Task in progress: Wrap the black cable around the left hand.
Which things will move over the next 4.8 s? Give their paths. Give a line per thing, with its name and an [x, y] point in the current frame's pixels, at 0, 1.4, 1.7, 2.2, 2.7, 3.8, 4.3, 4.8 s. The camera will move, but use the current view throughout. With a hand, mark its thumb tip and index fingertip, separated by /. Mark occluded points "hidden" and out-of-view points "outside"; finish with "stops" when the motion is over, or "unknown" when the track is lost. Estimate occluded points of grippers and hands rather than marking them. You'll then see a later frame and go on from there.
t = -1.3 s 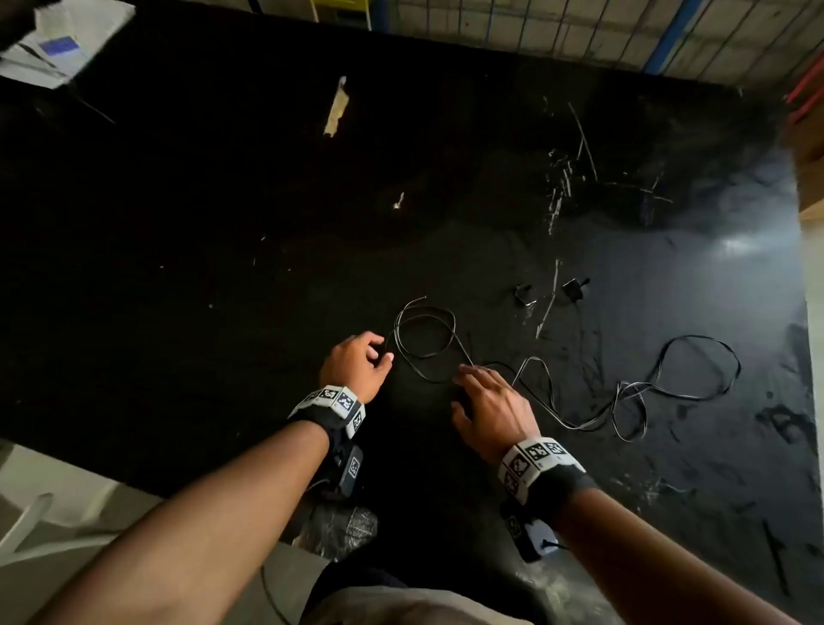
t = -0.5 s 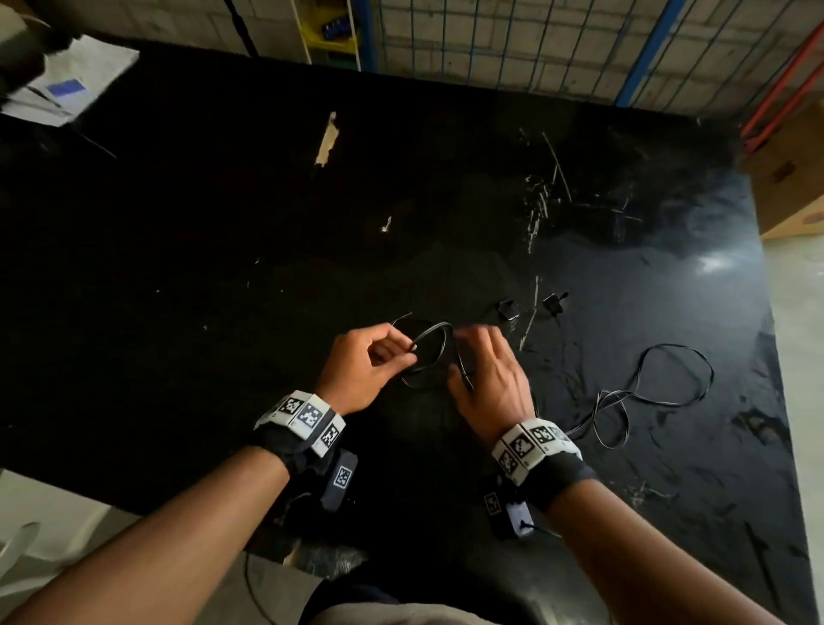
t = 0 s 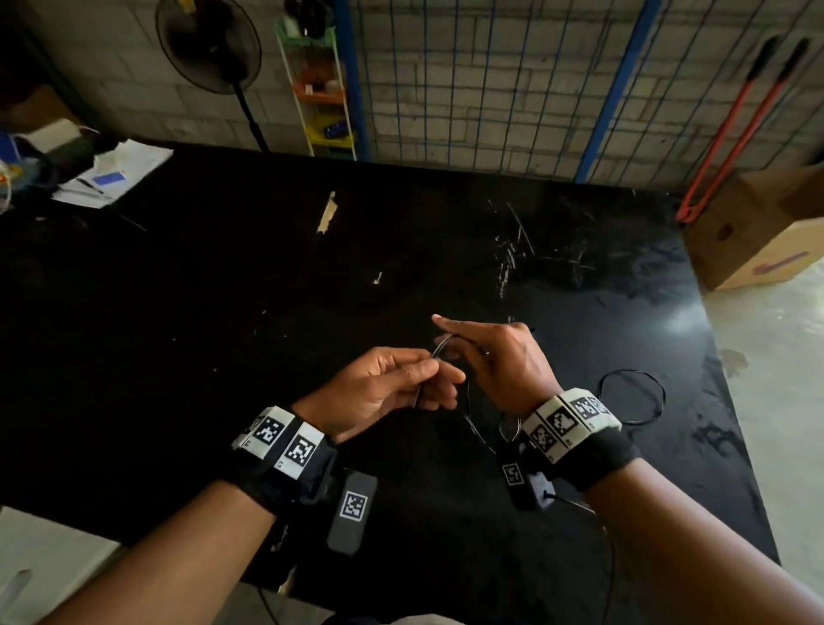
black cable: [466, 387] [492, 353] [523, 354] [481, 305] [461, 245] [507, 296] [466, 260] [472, 234]
left hand: [432, 362]/[458, 377] [451, 320]/[471, 318] [489, 362]/[507, 361] [464, 230]/[528, 221] [371, 134]/[414, 103] [490, 265]/[538, 292] [433, 156]/[479, 139] [450, 155]/[512, 132]
right hand: [449, 337]/[435, 313] [552, 362]/[553, 365] [556, 341]/[553, 334] [567, 307]/[539, 297] [527, 345]/[504, 339] [590, 298]/[570, 285] [510, 406]/[508, 401] [504, 303]/[479, 305]

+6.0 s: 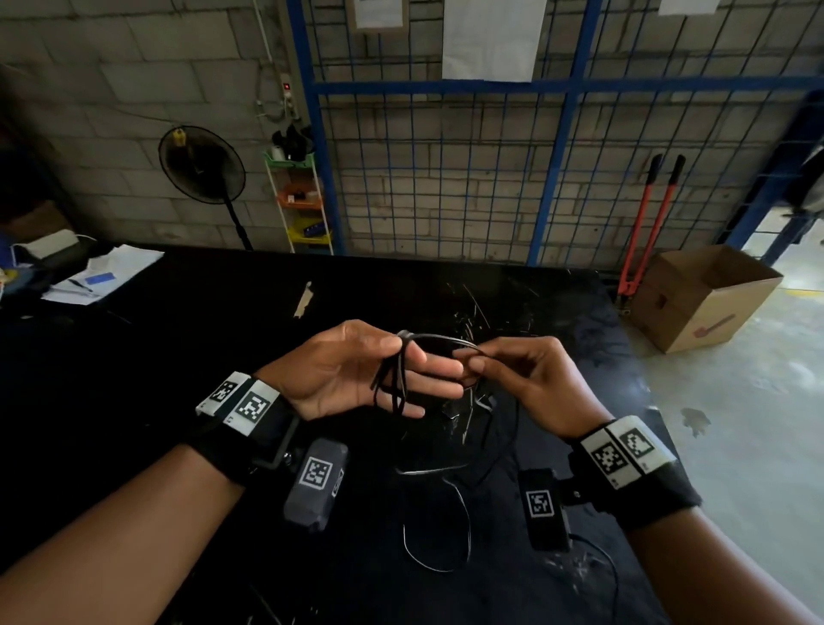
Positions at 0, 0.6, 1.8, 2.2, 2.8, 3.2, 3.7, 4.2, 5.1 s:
black cable: [406, 367] [363, 326] [368, 338] [366, 337] [368, 330] [342, 329] [405, 379] [390, 354] [390, 386]
left hand: [405, 347]/[428, 369] [350, 282]/[373, 287] [351, 297]/[381, 298] [343, 289]/[375, 288] [347, 283]/[383, 274] [341, 285]/[366, 277] [410, 377]/[424, 386] [381, 316]/[422, 311] [388, 369]/[410, 377]
right hand: [475, 365]/[460, 354] [475, 400]/[459, 395] [428, 359]/[422, 362] [419, 427]/[410, 424] [416, 380]/[395, 375] [404, 424]/[385, 431] [438, 336]/[434, 339] [421, 370]/[410, 383] [424, 350]/[426, 353]

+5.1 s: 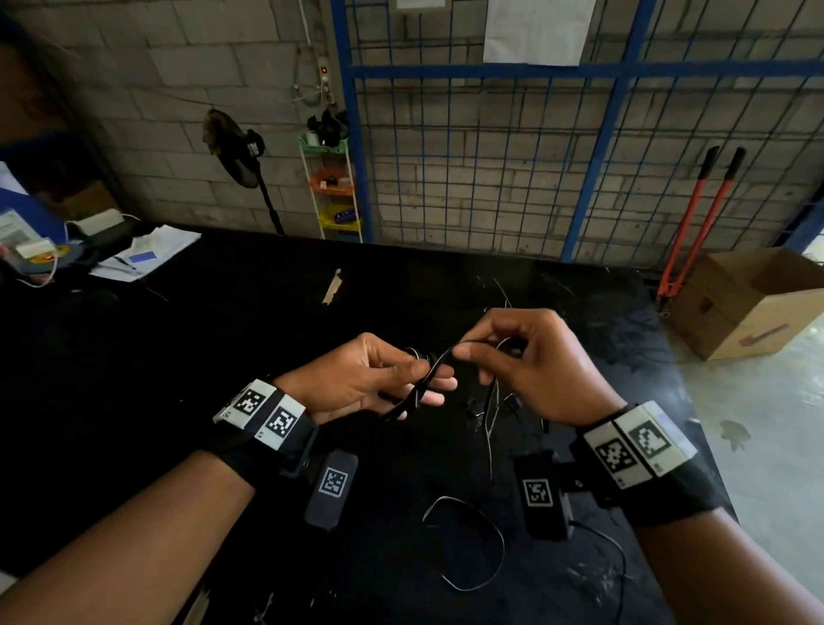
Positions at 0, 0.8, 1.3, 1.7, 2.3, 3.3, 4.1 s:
black cable: [422, 384] [395, 334] [385, 312] [379, 306] [351, 267] [371, 309] [371, 313]
left hand: [421, 366]/[442, 376] [387, 289]/[423, 293] [368, 274]/[397, 271] [358, 269]/[387, 263] [315, 228]/[348, 215] [351, 266]/[385, 262] [376, 297]/[388, 294]
right hand: [460, 350]/[462, 353] [450, 409]/[445, 406] [479, 392]/[470, 379] [483, 393]/[488, 406] [485, 431]/[480, 451] [449, 349]/[437, 337] [398, 367]/[398, 387]

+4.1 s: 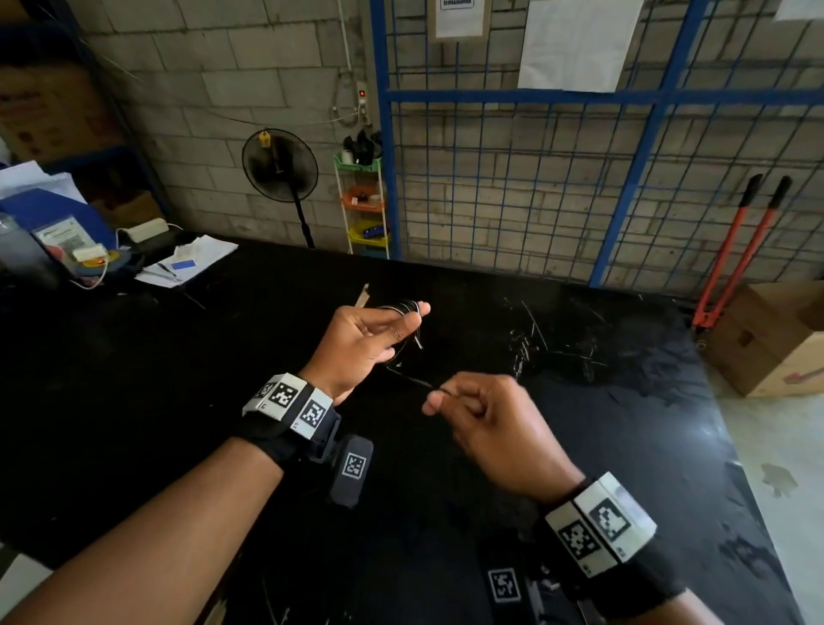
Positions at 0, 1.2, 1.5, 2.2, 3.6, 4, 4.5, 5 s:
black cable: [407, 335] [451, 404] [438, 337] [441, 359] [430, 363] [444, 409] [423, 344] [419, 359]
left hand: [413, 320]/[424, 316] [442, 379]/[477, 390] [428, 297]/[473, 294] [434, 347]/[450, 351] [427, 347]/[447, 347] [440, 384]/[472, 394] [404, 304]/[446, 297] [413, 339]/[433, 336]
right hand: [432, 391]/[431, 411] [493, 350]/[488, 352] [461, 382]/[445, 385] [488, 367]/[487, 383] [464, 391]/[464, 405] [496, 358]/[487, 355] [450, 409]/[430, 411] [450, 422]/[451, 435]

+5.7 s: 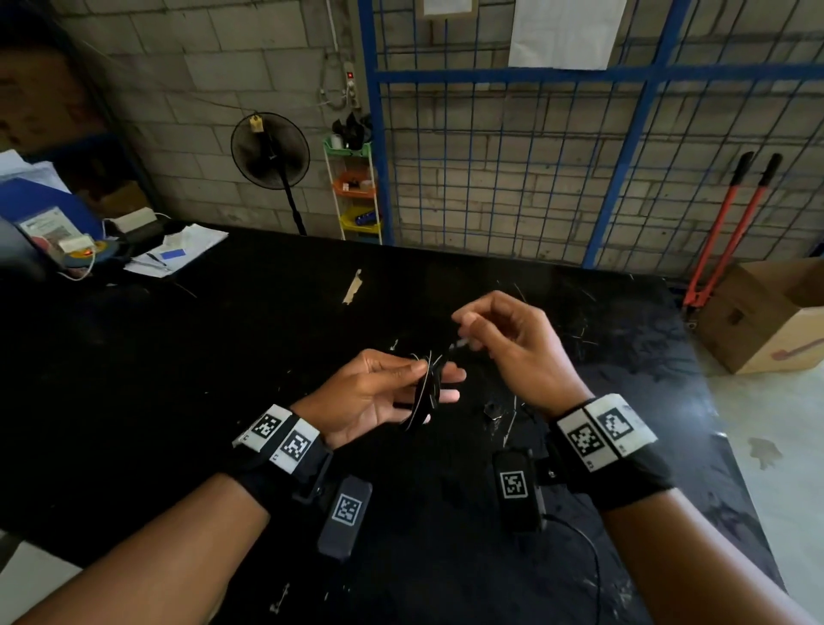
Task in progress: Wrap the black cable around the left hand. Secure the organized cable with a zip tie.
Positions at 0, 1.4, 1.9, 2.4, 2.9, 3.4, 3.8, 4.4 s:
black cable: [427, 389] [413, 324] [428, 379] [415, 393] [420, 388] [416, 367] [435, 384] [457, 423]
left hand: [416, 365]/[443, 371] [411, 300]/[430, 297] [439, 358]/[454, 372] [424, 358]/[441, 393] [406, 337]/[411, 360] [389, 325]/[397, 341] [392, 341]/[417, 370] [433, 382]/[459, 381]
right hand: [468, 316]/[455, 318] [436, 384]/[437, 397] [460, 358]/[458, 354] [468, 358]/[455, 351] [455, 370]/[450, 353] [434, 380]/[438, 338] [459, 373]/[459, 347] [471, 409]/[474, 385]

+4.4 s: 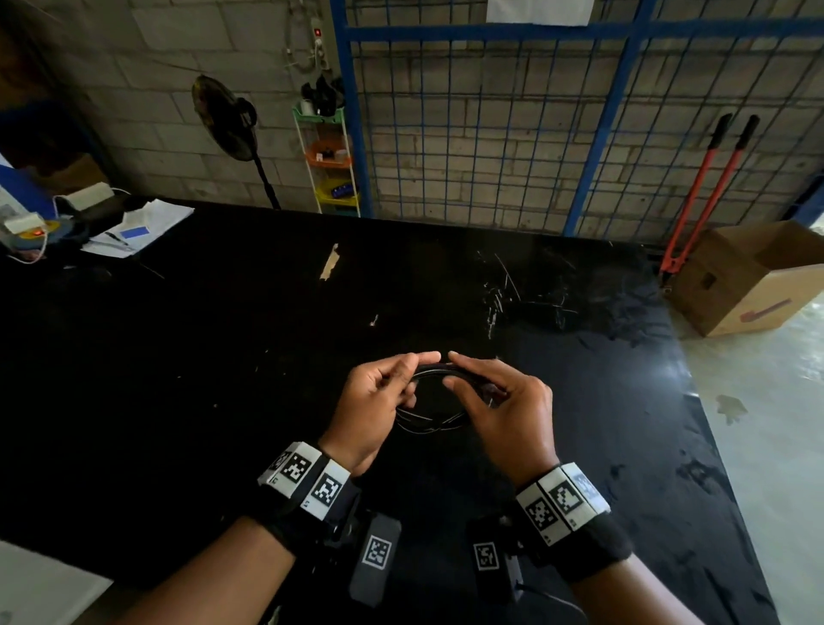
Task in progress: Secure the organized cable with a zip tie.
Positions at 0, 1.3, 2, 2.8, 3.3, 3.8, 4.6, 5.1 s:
black cable: [435, 398] [399, 386] [381, 366] [446, 385] [462, 379] [464, 390] [461, 415] [465, 416]
small black cable tie: hidden hidden [440, 369] [455, 358] [468, 350] [466, 354] [476, 393] [484, 384]
left hand: [409, 357]/[437, 355] [391, 361]/[398, 360] [378, 349]/[383, 344] [447, 372]/[454, 367] [460, 367]/[467, 361] [453, 364]/[461, 368] [467, 403]/[476, 403] [482, 405]/[480, 398]
right hand: [450, 382]/[453, 358] [464, 376]/[461, 355] [453, 379]/[453, 375] [453, 390]/[471, 397] [468, 385]/[484, 391] [468, 400]/[478, 385] [480, 407]/[483, 401] [484, 392]/[501, 368]

